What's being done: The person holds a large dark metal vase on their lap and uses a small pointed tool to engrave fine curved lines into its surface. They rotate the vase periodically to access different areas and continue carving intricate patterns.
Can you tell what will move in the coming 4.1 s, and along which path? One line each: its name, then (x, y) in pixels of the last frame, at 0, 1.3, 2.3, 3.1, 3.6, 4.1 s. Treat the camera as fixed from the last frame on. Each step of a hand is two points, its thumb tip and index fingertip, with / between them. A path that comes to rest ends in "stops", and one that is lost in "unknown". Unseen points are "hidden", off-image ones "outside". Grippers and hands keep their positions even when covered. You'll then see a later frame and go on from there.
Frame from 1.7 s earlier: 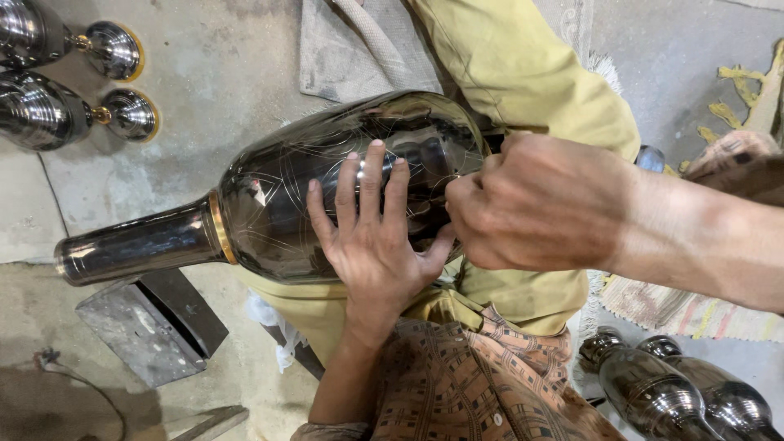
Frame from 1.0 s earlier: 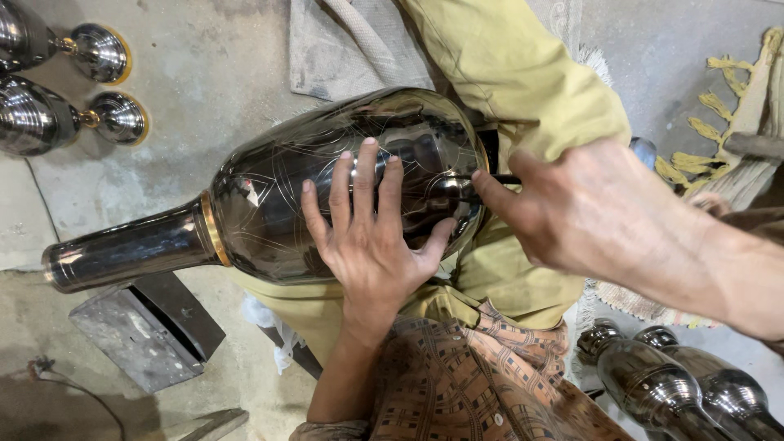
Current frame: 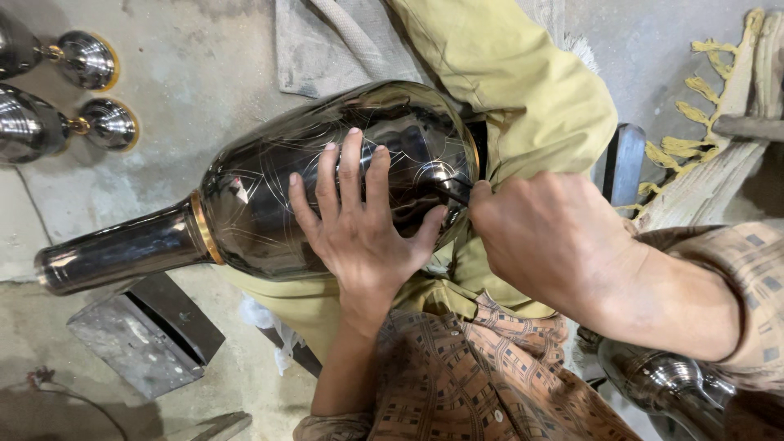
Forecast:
large dark engraved metal vase: (316, 190) (345, 187) (353, 197) (364, 182) (351, 185) (345, 184)
two-pronged metal engraving divider: (463, 192) (477, 90) (498, 151) (526, 200) (534, 219) (531, 214)
left hand: (443, 196)/(381, 150) (98, 264)/(91, 233) (138, 276)/(88, 238) (455, 224)/(380, 163) (468, 199)/(402, 145) (467, 196)/(398, 144)
right hand: (508, 203)/(526, 214) (490, 96)/(473, 89) (515, 158)/(487, 145) (531, 215)/(528, 185) (528, 237)/(536, 199) (526, 233)/(532, 193)

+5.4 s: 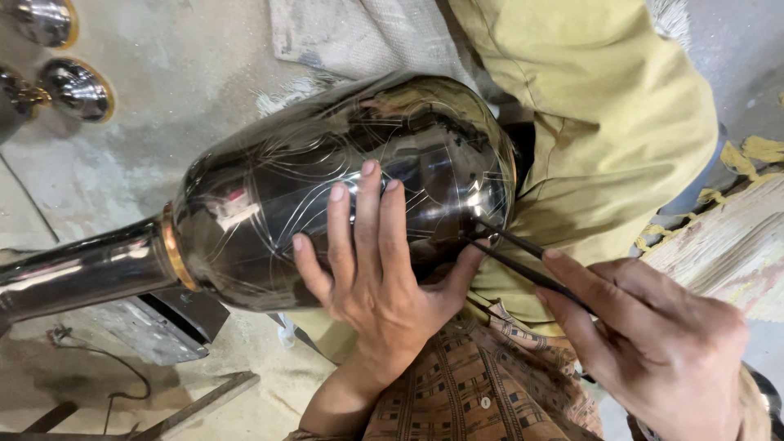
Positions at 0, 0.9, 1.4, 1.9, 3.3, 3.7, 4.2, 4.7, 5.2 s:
large dark engraved metal vase: (316, 200) (320, 201) (323, 201) (322, 207) (318, 208) (314, 206) (312, 207) (312, 204) (307, 216)
two-pronged metal engraving divider: (539, 267) (532, 266) (532, 266) (532, 251) (530, 270) (533, 269) (531, 269) (531, 266) (482, 246)
left hand: (478, 236)/(390, 184) (477, 236)/(389, 185) (480, 237)/(391, 185) (476, 238)/(390, 189) (478, 240)/(393, 187) (476, 239)/(392, 186) (474, 242)/(390, 185) (474, 240)/(391, 186) (460, 241)/(385, 185)
right hand: (554, 293)/(563, 255) (553, 296)/(557, 261) (552, 299)/(554, 259) (553, 284)/(551, 239) (547, 302)/(548, 252) (546, 304)/(551, 250) (545, 306)/(552, 253) (545, 306)/(545, 252) (526, 252)/(492, 239)

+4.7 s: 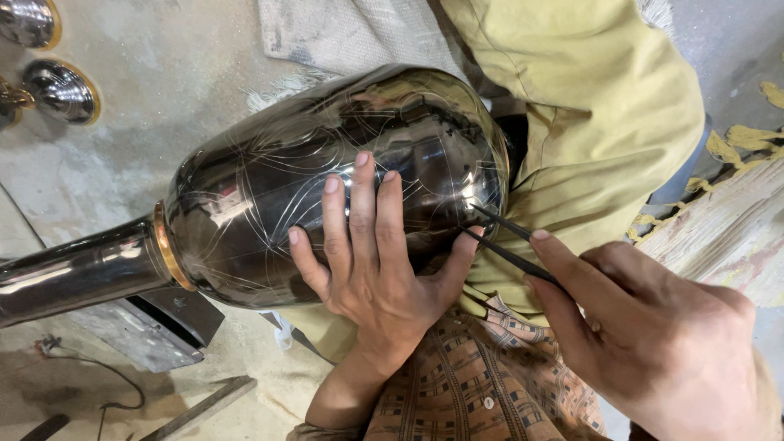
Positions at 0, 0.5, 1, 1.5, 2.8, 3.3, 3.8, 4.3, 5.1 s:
large dark engraved metal vase: (309, 194) (304, 206) (301, 204) (301, 204) (295, 216) (330, 226) (332, 203) (332, 217) (364, 226)
two-pronged metal engraving divider: (529, 251) (480, 232) hidden hidden (491, 236) (496, 165) (502, 94) (512, 167) (547, 198)
left hand: (472, 227)/(388, 174) (458, 228)/(382, 173) (452, 224)/(384, 173) (449, 222)/(382, 171) (446, 221)/(394, 172) (404, 265)/(341, 220) (77, 266)/(90, 229) (101, 292)/(50, 259) (190, 365)/(176, 335)
right hand: (544, 290)/(543, 237) (524, 237)/(491, 226) (507, 227)/(525, 214) (509, 229)/(567, 222) (537, 270)/(524, 221) (552, 220)/(571, 213) (523, 117)/(507, 107) (527, 180)/(512, 161) (501, 212)/(528, 183)

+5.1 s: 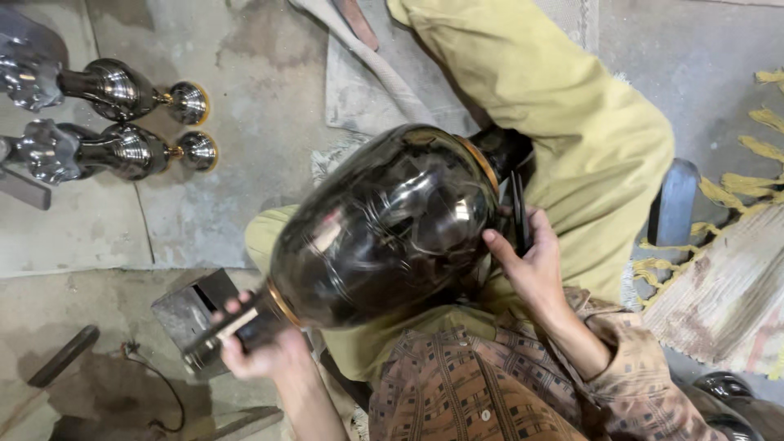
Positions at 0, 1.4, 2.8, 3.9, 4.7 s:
large dark engraved metal vase: (374, 233) (402, 234) (391, 170) (392, 183) (387, 185)
two-pronged metal engraving divider: (519, 218) (460, 326) (606, 143) (547, 134) (507, 177)
left hand: (228, 342)/(223, 319) (421, 71)/(425, 29) (200, 150)/(206, 160) (204, 209)/(220, 223) (212, 215)/(224, 238)
right hand: (484, 230)/(504, 208) (449, 358)/(451, 347) (559, 191)/(587, 169) (536, 168)/(561, 125) (486, 183)/(487, 167)

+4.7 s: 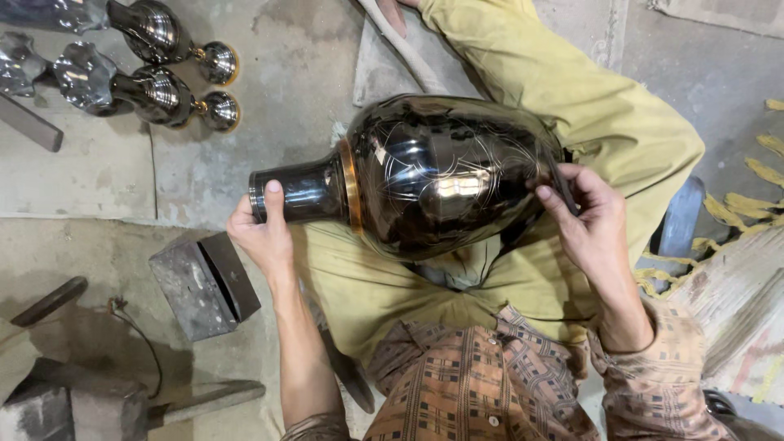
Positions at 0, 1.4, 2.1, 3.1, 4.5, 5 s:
large dark engraved metal vase: (447, 178) (443, 150) (444, 149) (455, 147) (435, 147) (427, 147)
two-pronged metal engraving divider: (561, 186) (505, 209) (502, 208) (506, 208) (466, 191) (460, 180)
left hand: (273, 183)/(277, 207) (465, 202)/(409, 129) (467, 202)/(410, 130) (466, 199)/(410, 129) (455, 187)/(405, 127) (451, 180)/(403, 126)
right hand: (539, 190)/(542, 174) (506, 226)/(510, 196) (508, 224)/(510, 196) (508, 228)/(514, 198) (500, 196)/(452, 188) (508, 187)/(451, 186)

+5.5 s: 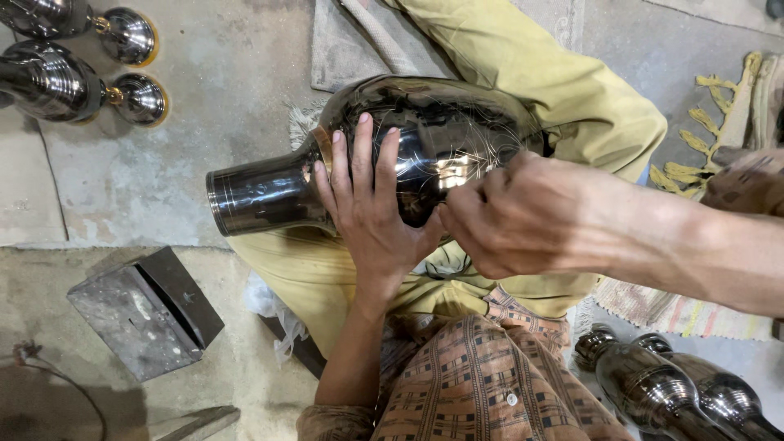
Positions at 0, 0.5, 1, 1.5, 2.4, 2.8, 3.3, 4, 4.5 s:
large dark engraved metal vase: (423, 156) (421, 158) (430, 157) (433, 159) (440, 160) (446, 174) (450, 187) (469, 177) (453, 159)
two-pronged metal engraving divider: (473, 197) (480, 196) (487, 196) (476, 210) (464, 213) (551, 122) (525, 158) (529, 211) (536, 199)
left hand: (447, 194)/(389, 131) (450, 191)/(391, 130) (456, 192)/(396, 129) (455, 193)/(396, 131) (455, 195)/(398, 134) (278, 190)/(220, 177) (219, 226)/(195, 191) (317, 206)/(264, 156) (470, 190)/(404, 122)
right hand: (488, 228)/(466, 202) (491, 210)/(442, 179) (507, 234)/(474, 169) (522, 234)/(486, 184) (495, 237)/(485, 200) (559, 142)/(560, 121) (531, 170)/(534, 144) (517, 227)/(527, 187) (535, 221)/(543, 179)

